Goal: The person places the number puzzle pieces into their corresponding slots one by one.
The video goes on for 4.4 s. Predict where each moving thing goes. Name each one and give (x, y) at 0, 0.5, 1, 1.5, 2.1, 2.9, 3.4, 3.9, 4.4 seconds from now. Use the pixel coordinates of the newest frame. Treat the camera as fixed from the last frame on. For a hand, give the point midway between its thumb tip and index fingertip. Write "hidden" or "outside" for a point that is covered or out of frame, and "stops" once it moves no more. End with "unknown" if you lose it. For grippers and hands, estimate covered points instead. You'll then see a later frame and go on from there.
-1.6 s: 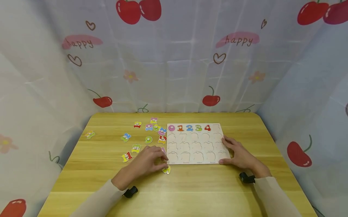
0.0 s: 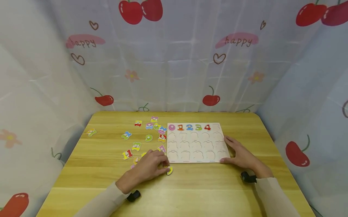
yellow number 5 puzzle piece: (170, 171) (177, 164) (196, 148) (209, 134) (214, 130) (216, 128) stops
left hand: (170, 169) (179, 162) (197, 146) (211, 132) (216, 129) (218, 127) (218, 127) (212, 127) (192, 129)

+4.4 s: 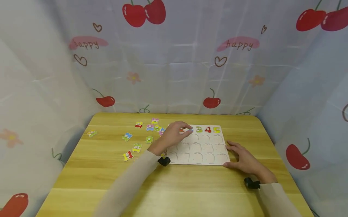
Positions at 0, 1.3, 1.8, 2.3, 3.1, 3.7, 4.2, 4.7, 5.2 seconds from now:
orange number 6 puzzle piece: hidden (137, 163) (139, 158) (154, 147) (173, 138) stops
left hand: (193, 131) (140, 163) (141, 158) (156, 146) (174, 137) (169, 137) (148, 155) (139, 174) (143, 171)

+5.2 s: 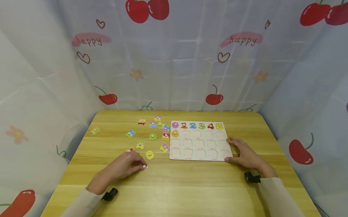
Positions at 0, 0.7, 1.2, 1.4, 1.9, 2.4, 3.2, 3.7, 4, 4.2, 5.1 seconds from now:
pink number 7 puzzle piece: (145, 167) (155, 157) (176, 142) (182, 137) (187, 133) stops
yellow number 8 puzzle piece: (150, 155) (150, 155) (150, 155) (150, 155) (150, 155) (150, 155) (150, 155) (149, 154) (149, 155) (149, 155) (165, 148)
left hand: (147, 167) (156, 156) (177, 140) (184, 136) (190, 133) (189, 132) (164, 142) (154, 155) (152, 156) (152, 156) (167, 147)

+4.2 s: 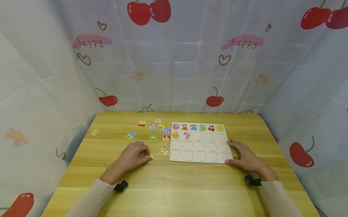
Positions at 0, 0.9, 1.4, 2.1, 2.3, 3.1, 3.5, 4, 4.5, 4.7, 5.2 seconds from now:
yellow number 8 puzzle piece: (150, 157) (166, 150) (189, 140) (199, 136) stops
left hand: (152, 158) (167, 149) (190, 140) (201, 136) (201, 136) (200, 137) (189, 134) (167, 136) (155, 139) stops

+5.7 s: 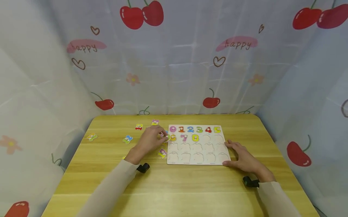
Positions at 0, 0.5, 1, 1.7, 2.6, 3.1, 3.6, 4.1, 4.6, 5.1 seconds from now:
green number 9 puzzle piece: (168, 138) (201, 137) (208, 139) stops
blue and pink number 10 puzzle piece: (151, 129) (151, 129) (151, 129) (151, 129) (151, 129) (151, 129) (155, 125) (173, 127) (199, 130) (216, 137)
left hand: (169, 138) (202, 137) (208, 138) (197, 133) (154, 126) (153, 128) (156, 123) (178, 124) (203, 129) (219, 137)

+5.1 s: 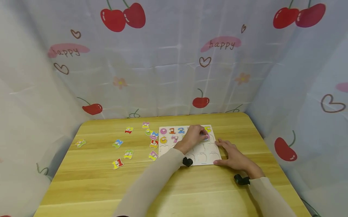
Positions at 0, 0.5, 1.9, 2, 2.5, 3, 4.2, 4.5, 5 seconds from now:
yellow and red number 11 puzzle piece: (117, 163) (117, 163) (117, 163) (117, 163) (118, 163) (118, 164) (149, 152) (162, 149) (165, 148)
left hand: (210, 136) (213, 137) (179, 135) (173, 137) (137, 150) (121, 164) (152, 153) (165, 149) (169, 148)

